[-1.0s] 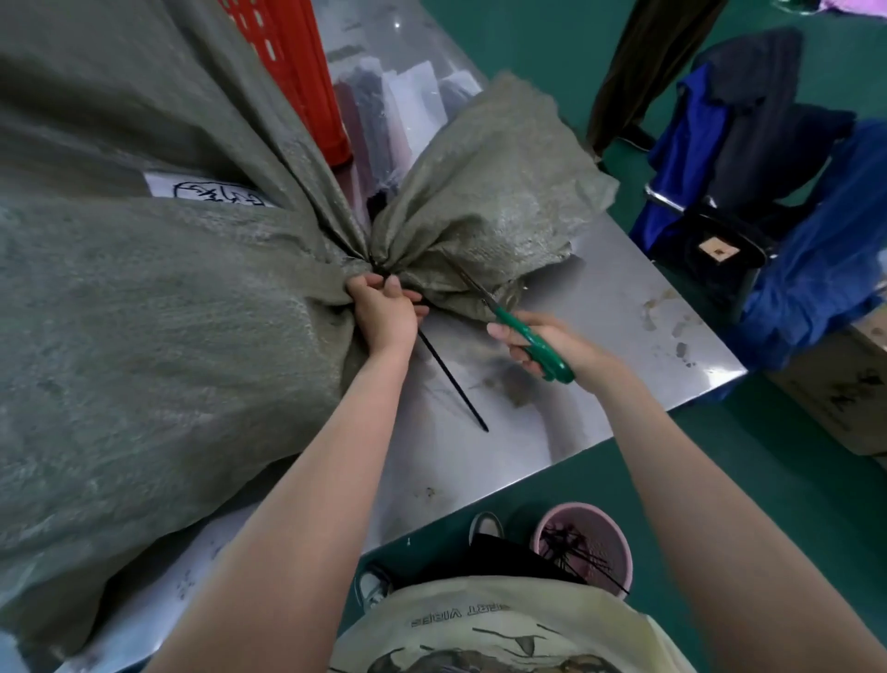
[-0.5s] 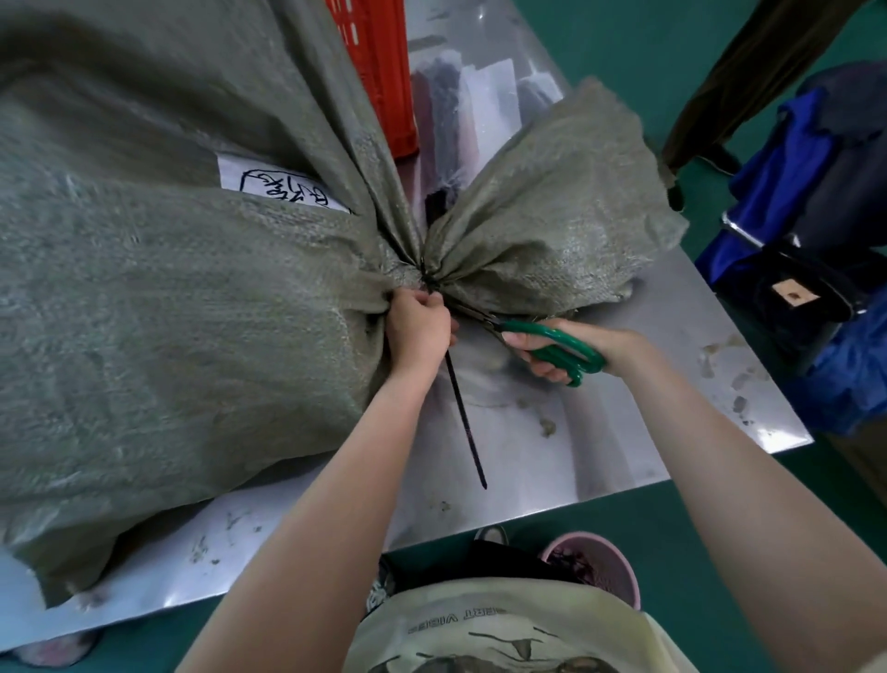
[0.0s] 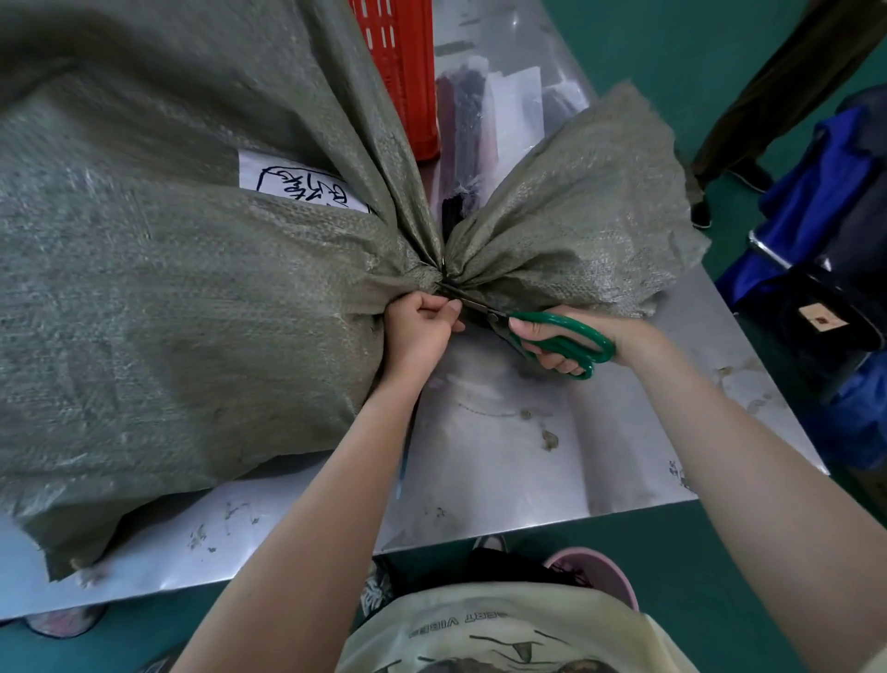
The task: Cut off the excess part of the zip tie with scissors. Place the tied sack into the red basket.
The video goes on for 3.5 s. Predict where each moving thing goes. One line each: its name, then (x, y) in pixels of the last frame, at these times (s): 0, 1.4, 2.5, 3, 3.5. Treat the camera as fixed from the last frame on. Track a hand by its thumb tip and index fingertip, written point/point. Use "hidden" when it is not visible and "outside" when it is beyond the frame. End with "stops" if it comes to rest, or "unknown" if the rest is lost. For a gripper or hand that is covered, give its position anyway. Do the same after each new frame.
green-handled scissors: (535, 332) (617, 372) (690, 391) stops
black zip tie tail: (410, 427) (523, 428) (711, 426) (628, 402) (628, 402)
grey-green woven sack: (236, 257) (236, 257) (236, 257) (190, 233) (108, 178)
left hand: (453, 301)/(454, 309) (530, 327)/(527, 334) (531, 323)/(536, 323) (391, 240)/(395, 222) (315, 128)/(312, 93)
right hand: (503, 328)/(539, 348) (591, 386)/(629, 392) (592, 353)/(591, 355) unknown

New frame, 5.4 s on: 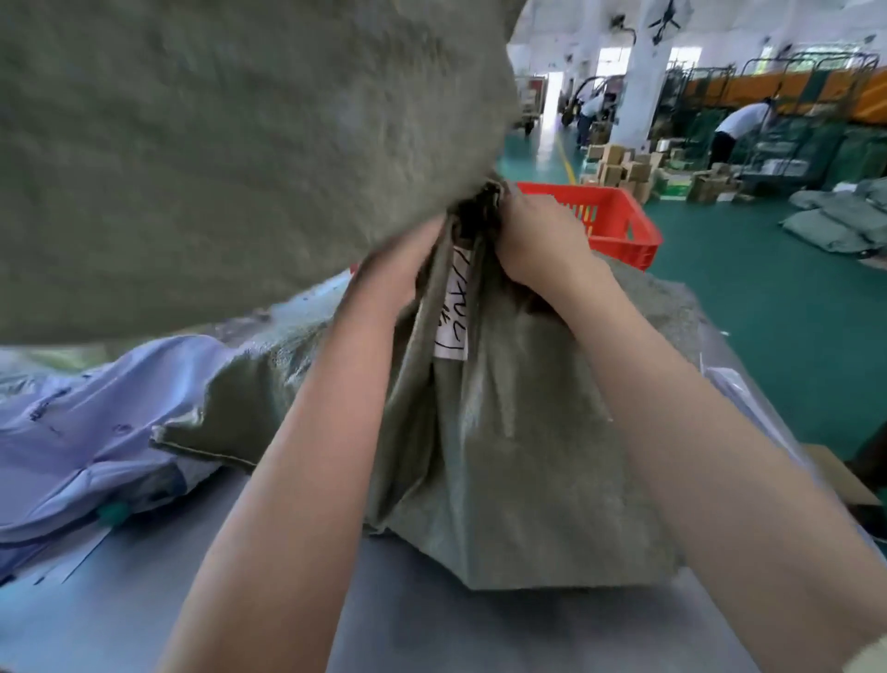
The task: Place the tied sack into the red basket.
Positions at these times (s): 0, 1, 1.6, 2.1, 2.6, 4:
grey-green woven sack: (492, 382) (523, 107) (554, 39) (542, 86) (534, 120) (509, 208)
left hand: (446, 199)/(442, 210) outside outside outside outside/(498, 1) (479, 139)/(480, 153)
right hand: (508, 225)/(502, 209) outside outside outside outside (533, 139)/(535, 145)

